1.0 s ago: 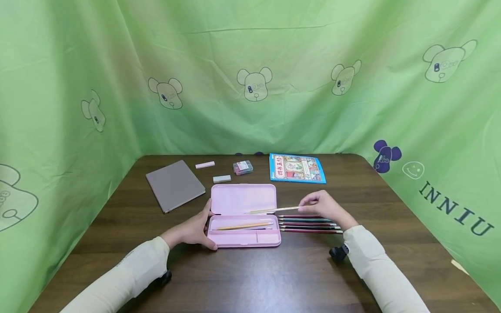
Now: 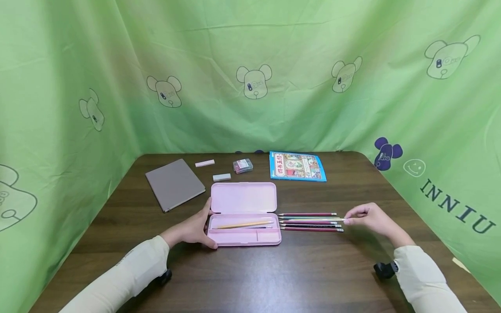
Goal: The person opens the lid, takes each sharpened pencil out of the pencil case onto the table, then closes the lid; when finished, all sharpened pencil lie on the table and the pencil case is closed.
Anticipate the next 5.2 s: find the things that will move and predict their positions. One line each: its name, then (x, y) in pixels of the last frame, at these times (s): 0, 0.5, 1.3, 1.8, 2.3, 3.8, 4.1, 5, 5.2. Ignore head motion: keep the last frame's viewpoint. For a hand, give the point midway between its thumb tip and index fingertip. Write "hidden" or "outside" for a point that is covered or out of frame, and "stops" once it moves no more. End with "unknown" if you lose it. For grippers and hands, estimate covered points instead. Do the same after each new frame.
pale yellow pencil: (319, 219) (315, 230) (307, 239) stops
orange-yellow pencil: (243, 225) (243, 225) (243, 225) (243, 225) (243, 225) (245, 225) (254, 221) (307, 225) (312, 230)
right hand: (350, 223) (344, 231) (336, 227) (310, 217) (278, 222) (271, 224) (281, 220) (330, 227) (340, 232)

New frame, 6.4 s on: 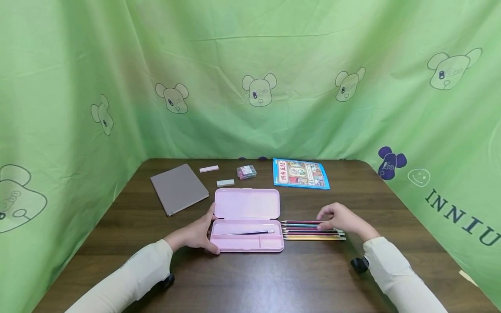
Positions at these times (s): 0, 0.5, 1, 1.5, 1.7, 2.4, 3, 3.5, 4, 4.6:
dark blue pencil: (250, 233) (250, 233) (250, 233) (250, 233) (253, 231) (292, 219) (312, 223) (316, 237) (316, 242) (310, 244)
right hand: (322, 227) (289, 226) (273, 234) (273, 235) (276, 231) (320, 222) (344, 228) (350, 243) (345, 243) (324, 231)

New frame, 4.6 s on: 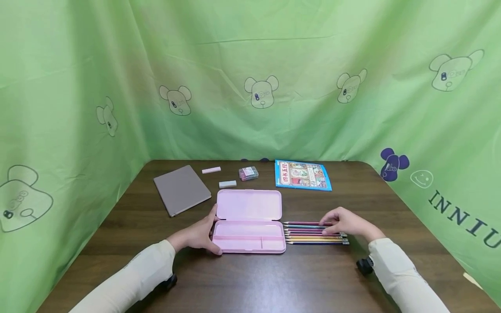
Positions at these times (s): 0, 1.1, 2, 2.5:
pink pencil case: (249, 222) (249, 222) (249, 232) (248, 233)
right hand: (326, 232) (284, 203) (281, 219) (267, 235)

